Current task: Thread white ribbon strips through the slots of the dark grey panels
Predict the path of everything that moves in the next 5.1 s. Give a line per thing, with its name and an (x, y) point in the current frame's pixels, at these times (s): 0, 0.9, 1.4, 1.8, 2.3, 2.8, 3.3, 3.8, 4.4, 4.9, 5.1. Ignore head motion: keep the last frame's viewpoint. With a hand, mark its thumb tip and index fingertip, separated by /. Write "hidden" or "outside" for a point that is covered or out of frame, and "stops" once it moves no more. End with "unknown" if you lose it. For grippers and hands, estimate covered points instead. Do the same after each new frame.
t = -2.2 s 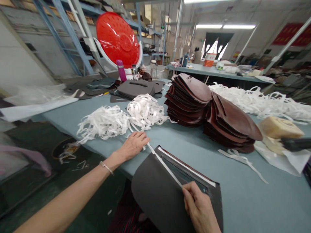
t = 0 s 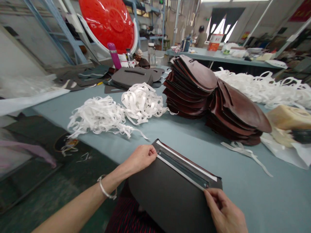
dark grey slotted panel: (170, 193) (170, 193) (170, 193) (170, 193) (170, 193) (170, 193) (163, 178) (160, 179) (168, 189) stops
white ribbon strip: (180, 173) (183, 172) (183, 172) (183, 171) (179, 169) (172, 164) stops
left hand: (155, 155)/(155, 157) (157, 159)/(160, 157) (161, 177)/(168, 162) (172, 186)/(174, 166) (196, 203)/(200, 182) (154, 154)/(150, 140) (152, 142)/(153, 134) (153, 151)/(159, 143) (156, 154)/(162, 150) (163, 161)/(168, 156) (171, 172)/(169, 155)
right hand: (206, 192)/(205, 196) (209, 189)/(209, 197) (211, 192)/(211, 199) (211, 192)/(212, 199) (212, 194)/(213, 192) (185, 174)/(182, 177) (189, 173)/(188, 174) (165, 150)/(159, 148) (199, 193)/(189, 181) (175, 167)/(169, 160) (188, 183)/(182, 173)

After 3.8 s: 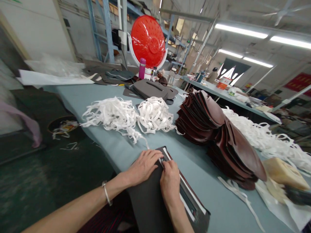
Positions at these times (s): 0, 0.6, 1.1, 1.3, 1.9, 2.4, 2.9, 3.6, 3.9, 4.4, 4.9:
dark grey slotted panel: (156, 197) (161, 212) (161, 212) (164, 212) (177, 197) (179, 185) stops
white ribbon strip: hidden hidden hidden hidden hidden hidden (144, 139) (178, 167) (176, 175) (165, 199) (164, 198)
left hand: (156, 165)/(164, 158) (159, 169)/(164, 166) (163, 179)/(169, 175) (168, 193)/(170, 174) (173, 200)/(177, 179) (151, 150)/(160, 147) (131, 137)/(135, 136) (149, 170)/(155, 165) (173, 177)/(176, 169) (154, 181)/(151, 187) (146, 172)/(144, 174)
right hand: (167, 167)/(161, 163) (192, 226)/(184, 209) (173, 188)/(168, 179) (183, 211)/(179, 198) outside/(180, 227) (166, 174)/(163, 170) (153, 144)/(150, 147) (187, 171)/(183, 175) (182, 183)/(177, 189) (182, 214)/(182, 232) (185, 224)/outside

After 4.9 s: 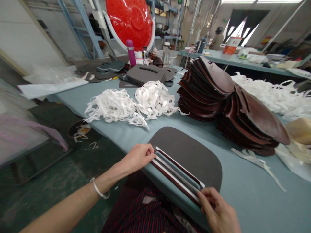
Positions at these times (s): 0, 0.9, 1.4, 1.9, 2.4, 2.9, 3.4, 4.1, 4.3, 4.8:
left hand: (154, 154)/(153, 156) (153, 152)/(153, 153) (154, 171)/(163, 161) (163, 182)/(167, 165) (164, 160)/(170, 155) (159, 157)/(162, 153) (157, 158)/(161, 151) (159, 158)/(163, 149) (160, 159)/(163, 150) (160, 158)/(163, 152)
right hand: (199, 193)/(200, 201) (200, 192)/(201, 200) (204, 195)/(204, 201) (204, 195)/(204, 199) (194, 182)/(189, 182) (194, 174)/(193, 178) (170, 154)/(165, 155) (191, 191)/(184, 179) (200, 203)/(194, 190) (208, 200)/(203, 201)

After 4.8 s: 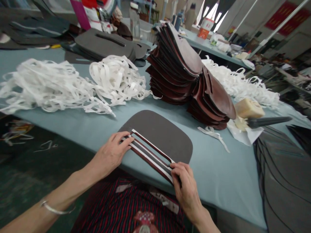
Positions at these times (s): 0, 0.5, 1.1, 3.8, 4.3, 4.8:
dark grey slotted panel: (289, 210) (289, 210) (289, 210) outside hidden (175, 179)
left hand: (130, 146)/(134, 139) (145, 162)/(153, 152) (138, 156)/(141, 140) unknown
right hand: (175, 174)/(171, 176) (167, 178)/(166, 168) (170, 185)/(170, 171) (289, 174)/(301, 177) outside (162, 182)/(166, 169)

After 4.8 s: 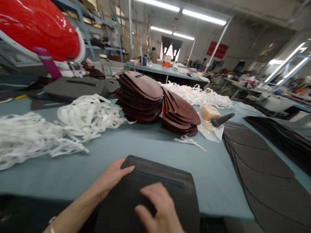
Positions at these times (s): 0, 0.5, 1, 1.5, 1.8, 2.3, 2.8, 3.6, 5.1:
dark grey slotted panel: (151, 197) (144, 199) (137, 198) (120, 207) (120, 212) (122, 202) (128, 197) (132, 195) (135, 200)
left hand: (138, 166)/(140, 161) (126, 179)/(133, 169) (84, 207)/(105, 199) (62, 207)/(84, 202) (73, 184)/(90, 191) (86, 177)/(97, 182) (111, 171)/(110, 167) (108, 163)/(104, 161) (67, 145)/(69, 137)
right hand: (139, 206)/(143, 190) (179, 180)/(185, 168) (185, 189)/(179, 186) unknown

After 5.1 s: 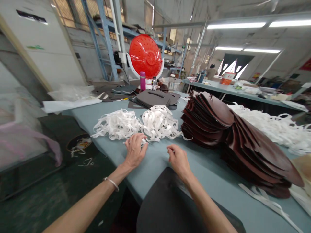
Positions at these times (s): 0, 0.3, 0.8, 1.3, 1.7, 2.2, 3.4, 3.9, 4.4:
white ribbon strip: hidden (162, 143) (175, 172) (199, 223) (197, 207) (201, 203) (197, 198) (189, 192) (182, 187)
left hand: (146, 144)/(148, 138) (155, 141)/(161, 137) (203, 184)/(205, 175) (182, 204)/(177, 211) (174, 186)/(168, 188) (171, 178)/(168, 182) (180, 208)/(190, 197) unknown
right hand: (169, 149)/(166, 151) (167, 149)/(165, 150) (203, 187)/(197, 186) outside outside (240, 232)/outside (202, 214)/(201, 204) unknown

